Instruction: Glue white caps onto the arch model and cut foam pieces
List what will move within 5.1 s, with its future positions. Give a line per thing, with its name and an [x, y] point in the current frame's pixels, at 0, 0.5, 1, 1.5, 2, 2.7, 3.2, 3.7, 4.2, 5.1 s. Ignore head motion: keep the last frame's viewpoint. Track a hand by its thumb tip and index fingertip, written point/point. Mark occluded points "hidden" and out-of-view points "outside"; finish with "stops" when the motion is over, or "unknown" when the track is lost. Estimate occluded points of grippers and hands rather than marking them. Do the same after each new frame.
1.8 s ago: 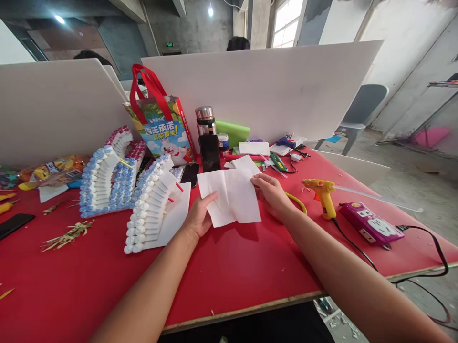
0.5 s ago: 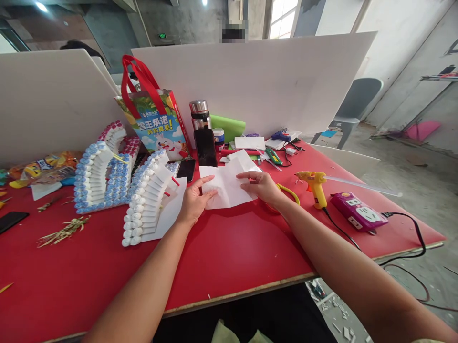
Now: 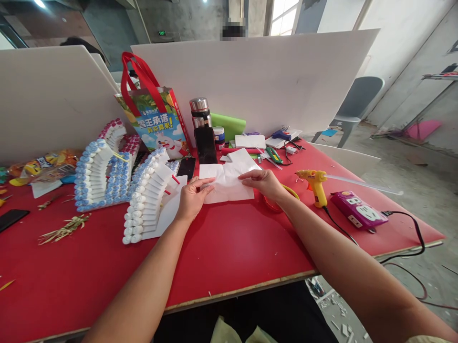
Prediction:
white paper sheet: [226, 183] [226, 182] [230, 192] [231, 193] [226, 187] [226, 187] [228, 185] [232, 189] [231, 212] [233, 198]
left hand: [214, 186]/[214, 178] [213, 185]/[215, 179] [210, 181]/[208, 186] [217, 190]/[215, 181] [211, 182]/[208, 179] [211, 182]/[211, 182] [217, 189]/[218, 183] [214, 197]/[217, 194] [231, 201]/[239, 209] [235, 208]/[232, 210]
right hand: [242, 183]/[239, 179] [243, 181]/[240, 177] [246, 173]/[247, 177] [245, 180]/[246, 177] [242, 177]/[243, 176] [241, 187]/[239, 182] [246, 185]/[241, 180] [254, 182]/[252, 181] [248, 194]/[247, 197] [243, 178]/[249, 180]

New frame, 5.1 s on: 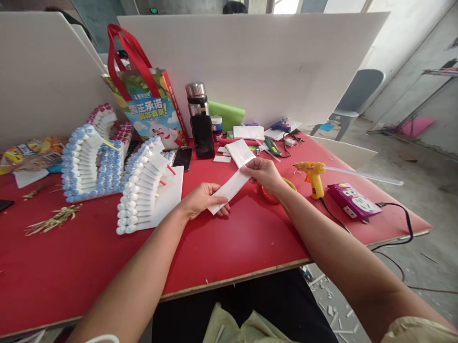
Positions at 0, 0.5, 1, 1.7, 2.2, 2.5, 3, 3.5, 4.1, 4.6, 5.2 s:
red and yellow scissors: [272, 192] [270, 180] [274, 183] [248, 191] [249, 190] [247, 190] [257, 185] [263, 189] [258, 188] stops
white paper sheet: [230, 189] [218, 178] [214, 173] [216, 177] [218, 178] [218, 181] [203, 177] [197, 179] [190, 181] stops
left hand: [232, 199]/[229, 201] [223, 188]/[222, 188] [219, 183]/[218, 183] [223, 186]/[223, 185] [223, 187]/[224, 186] [223, 188]/[223, 187] [207, 168]/[213, 168] unknown
right hand: [241, 169]/[247, 171] [272, 188]/[276, 180] [273, 193]/[271, 186] [243, 203]/[245, 194] [242, 202]/[246, 195] [241, 201]/[247, 197] [251, 192]/[260, 188] [274, 193]/[271, 192] [260, 171]/[257, 174] unknown

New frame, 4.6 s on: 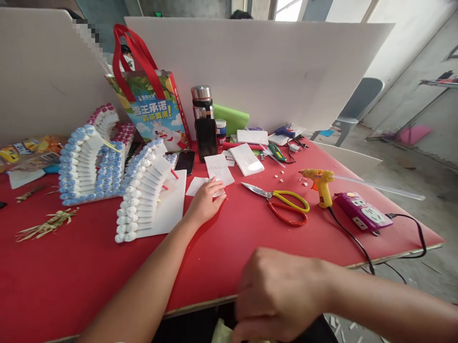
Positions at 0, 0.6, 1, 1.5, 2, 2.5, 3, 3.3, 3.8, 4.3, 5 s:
white paper sheet: [197, 187] [197, 187] [197, 187] [197, 187] [218, 181] [219, 182] [231, 199] stops
white paper sheet: hidden [244, 155] [246, 157] [246, 156] [247, 157] [247, 159] [245, 147] [221, 175] [229, 174] stops
left hand: [226, 194]/[229, 188] [225, 190]/[228, 183] [224, 189]/[227, 183] [222, 193]/[222, 194] [233, 193]/[234, 195] [232, 192]/[233, 193] [207, 169]/[224, 170] [220, 178]/[221, 172] [219, 183]/[205, 165] [211, 178]/[207, 167] [212, 179]/[213, 170]

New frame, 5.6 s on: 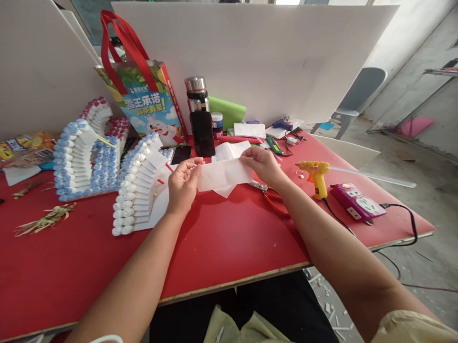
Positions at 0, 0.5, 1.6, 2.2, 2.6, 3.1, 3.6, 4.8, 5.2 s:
red and yellow scissors: [270, 194] [270, 194] [270, 194] [270, 194] [270, 194] [270, 194] [270, 194] [270, 193] [274, 186]
white paper sheet: [223, 174] [226, 177] [225, 171] [231, 182] [224, 197] [224, 180] [231, 173] [212, 166] [207, 163]
left hand: [201, 167]/[200, 170] [205, 169]/[207, 163] [213, 175]/[212, 167] [208, 190]/[215, 187] [224, 184]/[230, 194] [228, 186]/[225, 189] [231, 194]/[230, 190] [215, 175]/[215, 178] [210, 172]/[211, 175]
right hand: [242, 158]/[243, 161] [243, 164]/[240, 167] [242, 172]/[238, 166] [253, 171]/[249, 173] [248, 181]/[240, 186] [243, 158]/[240, 159] [233, 164]/[240, 167] [278, 200]/[272, 190] [274, 197]/[267, 184]

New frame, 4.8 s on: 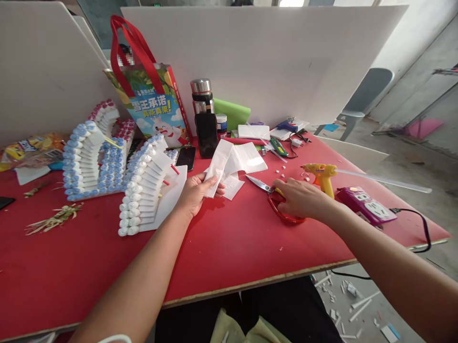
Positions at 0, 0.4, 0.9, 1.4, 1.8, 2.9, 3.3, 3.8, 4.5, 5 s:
red and yellow scissors: [276, 195] [281, 188] [255, 182] [253, 184] [252, 185] [254, 187] [256, 186] [256, 188] [258, 186] [273, 159]
white paper sheet: [217, 168] [212, 165] [214, 167] [217, 171] [217, 173] [216, 179] [214, 182] [215, 185] [209, 179] [211, 177]
left hand: [220, 177]/[220, 179] [216, 174]/[216, 176] [216, 175]/[216, 178] [219, 179]/[219, 181] [219, 180]/[219, 182] [221, 181]/[220, 182] [220, 182]/[219, 183] [223, 184]/[222, 185] [213, 172]/[210, 164] [219, 176]/[217, 163]
right hand: [284, 203]/[277, 192] [280, 199]/[272, 186] [250, 193]/[249, 189] unknown

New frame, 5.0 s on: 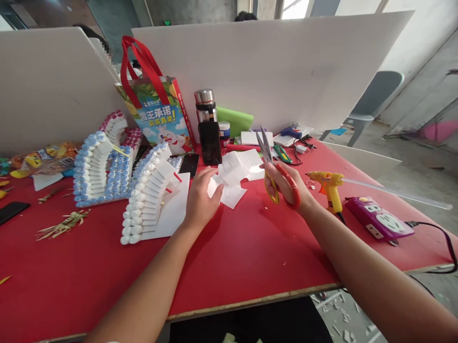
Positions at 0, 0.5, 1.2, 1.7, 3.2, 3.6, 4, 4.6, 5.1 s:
red and yellow scissors: [274, 171] [277, 180] [277, 202] stops
white paper sheet: [250, 163] [250, 163] [250, 163] [249, 166] [234, 184] [235, 181] [239, 186] [238, 189] [235, 186]
left hand: [221, 185]/[220, 171] [229, 172]/[233, 176] [218, 170]/[228, 165] [242, 204]/[238, 206] [218, 179]/[219, 177] [218, 179]/[217, 175] [216, 182]/[217, 176] [209, 177]/[215, 182] [218, 181]/[216, 181]
right hand: [268, 167]/[262, 171] [275, 182]/[282, 183] [254, 180]/[264, 175] [254, 158]/[253, 167] [248, 175]/[248, 176] [252, 176]/[251, 175] [256, 175]/[254, 171] unknown

